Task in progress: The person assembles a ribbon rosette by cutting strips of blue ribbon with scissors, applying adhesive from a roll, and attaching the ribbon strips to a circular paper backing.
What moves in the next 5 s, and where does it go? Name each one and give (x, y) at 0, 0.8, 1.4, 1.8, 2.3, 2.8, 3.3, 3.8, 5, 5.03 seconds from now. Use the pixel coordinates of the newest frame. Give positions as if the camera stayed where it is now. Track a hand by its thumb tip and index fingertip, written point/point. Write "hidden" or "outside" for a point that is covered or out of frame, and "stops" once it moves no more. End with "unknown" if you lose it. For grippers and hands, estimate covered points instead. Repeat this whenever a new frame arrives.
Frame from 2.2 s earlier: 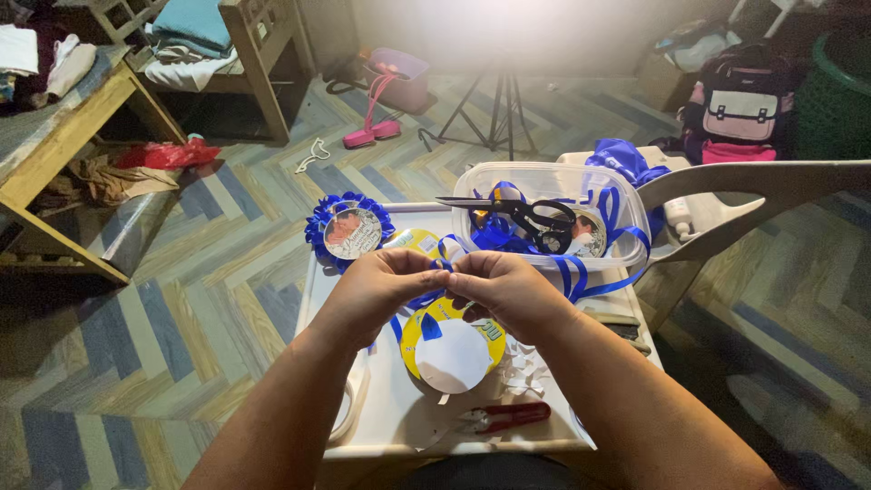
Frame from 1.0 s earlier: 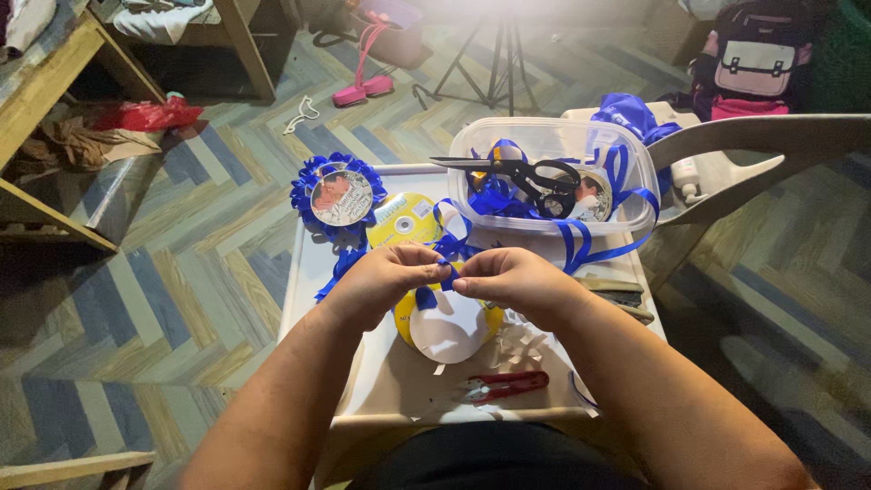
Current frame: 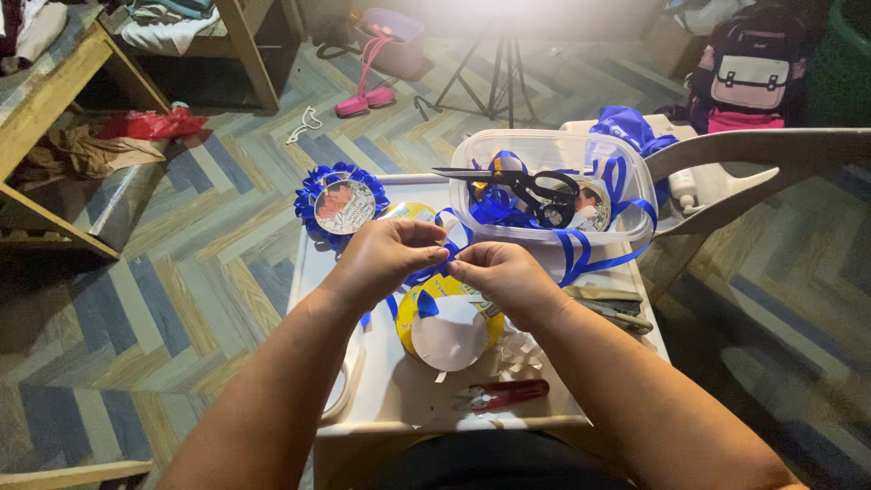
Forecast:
short blue ribbon strip: (450, 253) (442, 289) (442, 294) (437, 298) (433, 299) (422, 305) stops
white paper circle backing: (449, 333) (448, 329) (447, 328) (444, 331) (442, 331) (454, 314) stops
left hand: (445, 254)/(444, 238) (440, 286)/(445, 269) (444, 292)/(448, 274) (446, 290)/(448, 275) (445, 295)/(450, 273) (417, 286)/(411, 273) (333, 249)/(332, 242) (345, 266)/(345, 252) (370, 234)/(374, 221) (377, 237)/(382, 224)
right hand: (453, 265)/(448, 269) (450, 368)/(449, 332) (451, 364)/(450, 331) (457, 372)/(461, 336) (460, 380)/(465, 337) (486, 275)/(486, 267) (486, 281)/(484, 270) (486, 274)/(488, 262) (465, 269)/(461, 267) (462, 267)/(456, 268)

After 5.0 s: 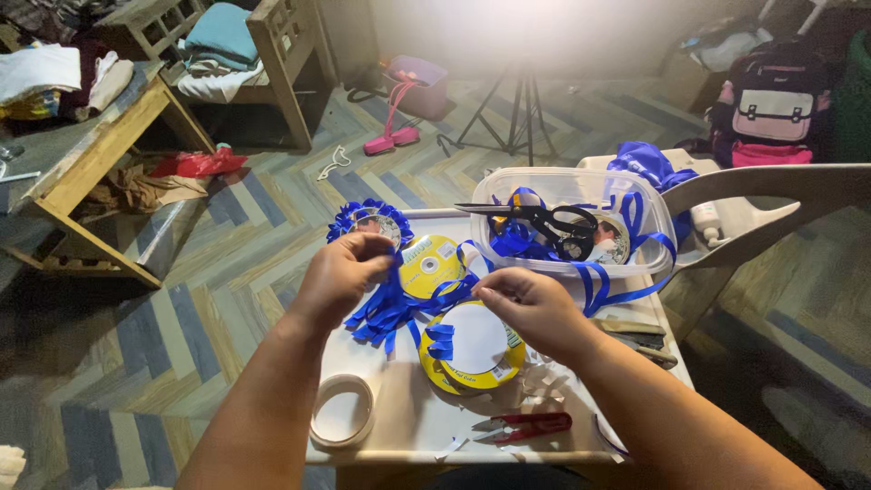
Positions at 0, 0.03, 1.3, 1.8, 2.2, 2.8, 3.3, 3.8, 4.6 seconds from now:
short blue ribbon strip: (396, 269) (406, 272) (456, 306) (462, 315) (465, 295) (464, 285) (466, 279) (463, 288) (443, 307)
left hand: (390, 262)/(394, 250) (396, 265)/(402, 252) (441, 305)/(435, 299) (454, 336)/(449, 328) (446, 303)/(453, 299) (453, 282)/(444, 277) (452, 278)/(443, 274) (464, 281)/(449, 249) (444, 297)/(434, 278)
right hand: (480, 296)/(476, 294) (477, 294)/(471, 294) (476, 318)/(468, 325) (482, 307)/(480, 312) (485, 302)/(479, 302) (478, 289)/(473, 292) (476, 283)/(474, 285) (467, 293)/(470, 294) (461, 363)/(463, 341)

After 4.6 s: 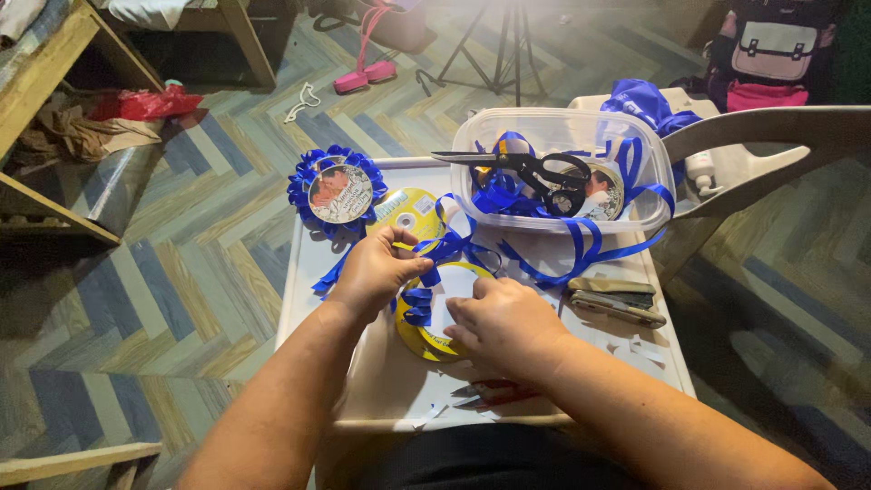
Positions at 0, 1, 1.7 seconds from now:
short blue ribbon strip: (429, 274) (423, 287) (430, 295)
left hand: (430, 264)/(419, 242) (428, 270)/(418, 253) (429, 285)/(424, 274)
right hand: (448, 335)/(451, 311) (452, 323)/(446, 306) (469, 275)/(475, 270)

